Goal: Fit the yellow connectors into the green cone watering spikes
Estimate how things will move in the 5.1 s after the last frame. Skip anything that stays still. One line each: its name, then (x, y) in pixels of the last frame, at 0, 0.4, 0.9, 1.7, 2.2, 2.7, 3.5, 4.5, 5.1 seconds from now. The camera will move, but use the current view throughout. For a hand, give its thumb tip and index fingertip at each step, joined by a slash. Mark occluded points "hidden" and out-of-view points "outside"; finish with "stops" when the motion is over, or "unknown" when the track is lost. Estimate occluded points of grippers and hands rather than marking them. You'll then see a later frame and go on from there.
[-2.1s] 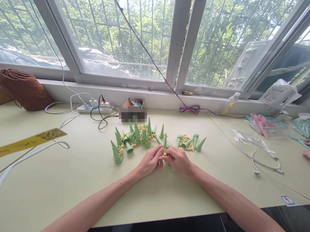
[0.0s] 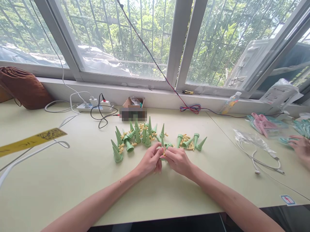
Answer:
green cone watering spike: (163, 144) (163, 144) (160, 142) (155, 140) (156, 140) (156, 141) stops
small yellow connector: hidden hidden hidden (186, 139) (182, 142) (178, 147) hidden hidden hidden
left hand: (166, 148)/(165, 152) (166, 148)/(164, 153) (163, 145)/(161, 148) (157, 142)/(154, 145) (157, 144)/(157, 144) (156, 142)/(153, 147) (165, 154)/(158, 163) (159, 144)/(155, 136) (159, 144)/(156, 149)
right hand: (164, 155)/(170, 161) (163, 155)/(169, 161) (164, 155)/(167, 156) (180, 134)/(178, 136) (176, 141)/(176, 142) (175, 147)/(174, 148) (178, 140)/(178, 143) (172, 142)/(170, 143) (171, 143)/(169, 143)

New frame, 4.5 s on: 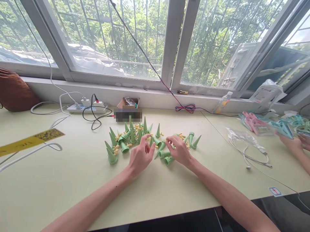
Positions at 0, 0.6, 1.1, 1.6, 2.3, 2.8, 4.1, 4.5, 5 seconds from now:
small yellow connector: hidden hidden (163, 143) (161, 146) (159, 148) stops
left hand: (154, 144)/(151, 136) (154, 145)/(152, 150) (154, 142)/(148, 150) (155, 143)/(148, 151) (156, 145)/(149, 153) (156, 146)/(150, 153) stops
right hand: (168, 142)/(166, 143) (167, 143)/(164, 143) (167, 144)/(163, 145) (165, 146)/(162, 146) (162, 149)/(160, 148) (163, 149)/(160, 149) (162, 151)/(160, 151) (162, 150)/(161, 150) (162, 150)/(162, 153)

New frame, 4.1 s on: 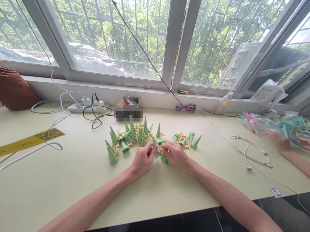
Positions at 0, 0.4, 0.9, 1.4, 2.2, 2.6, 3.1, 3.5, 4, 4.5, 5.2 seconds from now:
left hand: (157, 148)/(149, 154) (157, 148)/(150, 154) (157, 148)/(151, 154) (157, 148)/(150, 154) (157, 148)/(150, 155) (158, 149)/(150, 155) (157, 147)/(150, 154) (157, 148)/(151, 155) (157, 147)/(149, 154) (157, 149)/(150, 155) (159, 151)/(158, 151)

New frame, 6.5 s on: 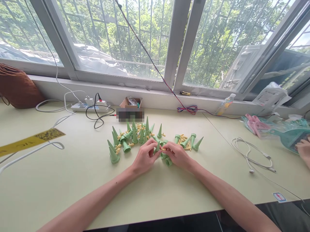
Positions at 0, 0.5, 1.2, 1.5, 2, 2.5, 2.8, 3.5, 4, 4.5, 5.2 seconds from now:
green cone watering spike: (157, 148) (158, 148) (157, 147) (158, 148) (158, 148) (152, 142) (147, 128) stops
green cone watering spike: hidden hidden hidden hidden hidden (163, 151) (163, 151) (163, 151) (163, 151) (164, 148) (167, 142)
left hand: (161, 150)/(159, 153) (161, 151)/(157, 156) (161, 150)/(160, 152) (161, 151)/(159, 154) (160, 151)/(160, 152) (156, 143)/(154, 144) (154, 142)/(153, 139) (153, 141)/(153, 137) (154, 143)/(154, 139) (161, 151)/(162, 151) (162, 152)/(164, 155)
right hand: (164, 150)/(163, 152) (164, 151)/(164, 155) (165, 151)/(164, 154) (165, 151)/(165, 154) (165, 150)/(164, 154) (167, 144)/(165, 146) (173, 137)/(171, 141) (174, 137)/(172, 137) (172, 138)/(171, 137) (168, 143)/(165, 140) (178, 136)/(173, 133)

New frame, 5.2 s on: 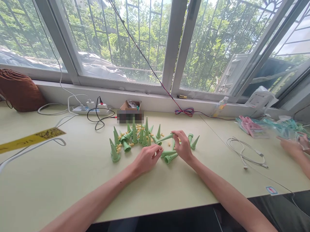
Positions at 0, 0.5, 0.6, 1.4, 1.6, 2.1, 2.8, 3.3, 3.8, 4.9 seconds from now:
green cone watering spike: (165, 138) (157, 145) (158, 144) (156, 145) (156, 145) (157, 145) (157, 146) (157, 147) (157, 147) (153, 143)
left hand: (161, 151)/(162, 154) (160, 147)/(163, 142) (159, 147)/(162, 144) (159, 148)/(159, 148) (160, 148)/(160, 149) (160, 149)/(160, 150) (161, 150)/(159, 152) (161, 150)/(160, 152) (161, 150)/(161, 151) (159, 144)/(159, 146)
right hand: (175, 135)/(171, 133) (167, 144)/(163, 141) (165, 146)/(161, 143) (181, 138)/(178, 132) (181, 138)/(177, 133) (178, 139)/(177, 135) (177, 140)/(176, 137) (177, 140)/(176, 138) (177, 139)/(176, 138) (170, 140)/(168, 141)

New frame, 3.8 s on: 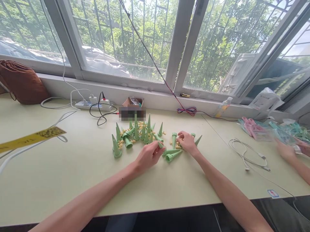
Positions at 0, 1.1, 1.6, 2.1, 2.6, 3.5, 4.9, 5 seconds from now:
green cone watering spike: (160, 144) (157, 140) (156, 139) (156, 139) (156, 140) stops
small yellow connector: hidden (170, 139) (164, 143) (163, 144) stops
left hand: (163, 148)/(163, 149) (161, 142)/(161, 144) (161, 141)/(157, 146) (161, 142)/(155, 149) (161, 142)/(157, 148) (162, 146)/(159, 150) (160, 146)/(158, 148) (160, 144)/(157, 147)
right hand: (178, 138)/(177, 137) (172, 139)/(169, 139) (168, 144)/(166, 143) (167, 145)/(164, 144) (166, 146)/(164, 145) (166, 146)/(164, 147) (166, 144)/(164, 145) (164, 144)/(163, 145)

